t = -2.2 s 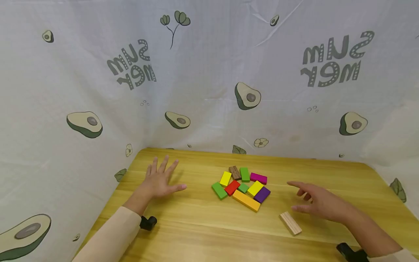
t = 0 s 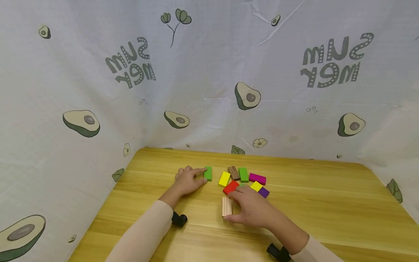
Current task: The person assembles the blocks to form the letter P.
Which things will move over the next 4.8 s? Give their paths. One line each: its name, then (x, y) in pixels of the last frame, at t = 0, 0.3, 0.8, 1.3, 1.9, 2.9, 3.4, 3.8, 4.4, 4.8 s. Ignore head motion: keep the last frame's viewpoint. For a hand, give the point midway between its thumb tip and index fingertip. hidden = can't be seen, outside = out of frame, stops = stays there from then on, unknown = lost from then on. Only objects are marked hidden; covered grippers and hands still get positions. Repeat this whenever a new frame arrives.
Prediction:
green rectangular block: (208, 173) (208, 171) (208, 171) (209, 170) (208, 169) (209, 164) stops
light striped wooden block: (227, 207) (209, 189) (208, 185) (207, 183) (206, 176) stops
long orange block: (252, 201) (252, 201) (252, 201) (252, 201) hidden (204, 203) (202, 200) stops
right hand: (234, 211) (218, 193) (216, 189) (215, 188) (239, 194) (215, 212) (211, 205) stops

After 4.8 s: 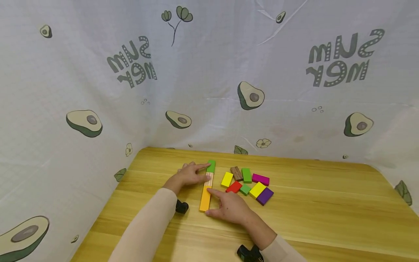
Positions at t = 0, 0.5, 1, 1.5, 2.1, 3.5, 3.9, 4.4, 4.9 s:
yellow block: (227, 179) (227, 179) (227, 179) (227, 179) (226, 179) (200, 218) (202, 214) stops
right hand: (213, 203) (216, 204) (217, 198) (234, 183) (233, 183) (208, 222) (204, 218) (205, 218) (205, 215)

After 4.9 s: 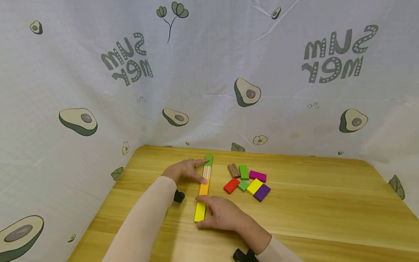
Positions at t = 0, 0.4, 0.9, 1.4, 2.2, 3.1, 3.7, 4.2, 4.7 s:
red block: (231, 186) (231, 185) (207, 204) (194, 236) stops
dark brown wooden block: (234, 170) (234, 170) (234, 170) (234, 170) (234, 170) (232, 167) (224, 159) (219, 153) (218, 153)
right hand: (203, 213) (240, 190) (216, 210) (202, 241) (198, 238) (228, 183) (237, 164) (229, 154) (228, 154)

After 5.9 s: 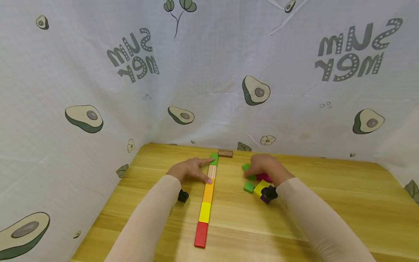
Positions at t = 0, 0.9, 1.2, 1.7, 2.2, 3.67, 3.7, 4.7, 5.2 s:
green rectangular block: (248, 170) (240, 156) stops
magenta block: (264, 178) (264, 178) (264, 178) (264, 178) (264, 178) (254, 168) (254, 167) (251, 163) (250, 163)
right hand: (258, 174) (253, 159) (252, 158) (252, 156) (252, 155) (263, 170) (263, 169) (259, 165) (259, 165)

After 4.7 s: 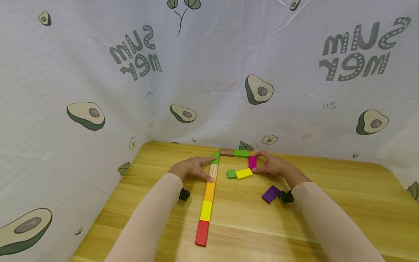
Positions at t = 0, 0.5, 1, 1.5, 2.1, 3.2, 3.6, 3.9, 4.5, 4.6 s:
small green square block: (231, 174) (231, 174) (231, 174) (226, 177) (220, 178) stops
yellow block: (244, 173) (244, 173) (244, 173) hidden hidden (242, 174) (235, 179) stops
right hand: (261, 164) (260, 164) (255, 164) (235, 180) (229, 182) (252, 177) (247, 184) (242, 185) stops

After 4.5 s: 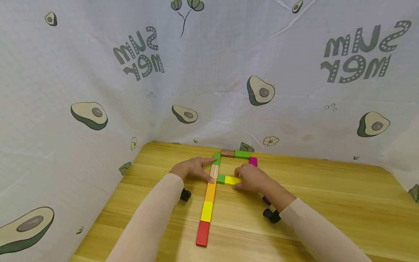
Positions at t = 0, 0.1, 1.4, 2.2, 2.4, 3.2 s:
purple block: (266, 200) (266, 200) (265, 188) (249, 177) stops
right hand: (242, 185) (243, 183) (275, 195) (260, 183) (259, 183) (262, 185)

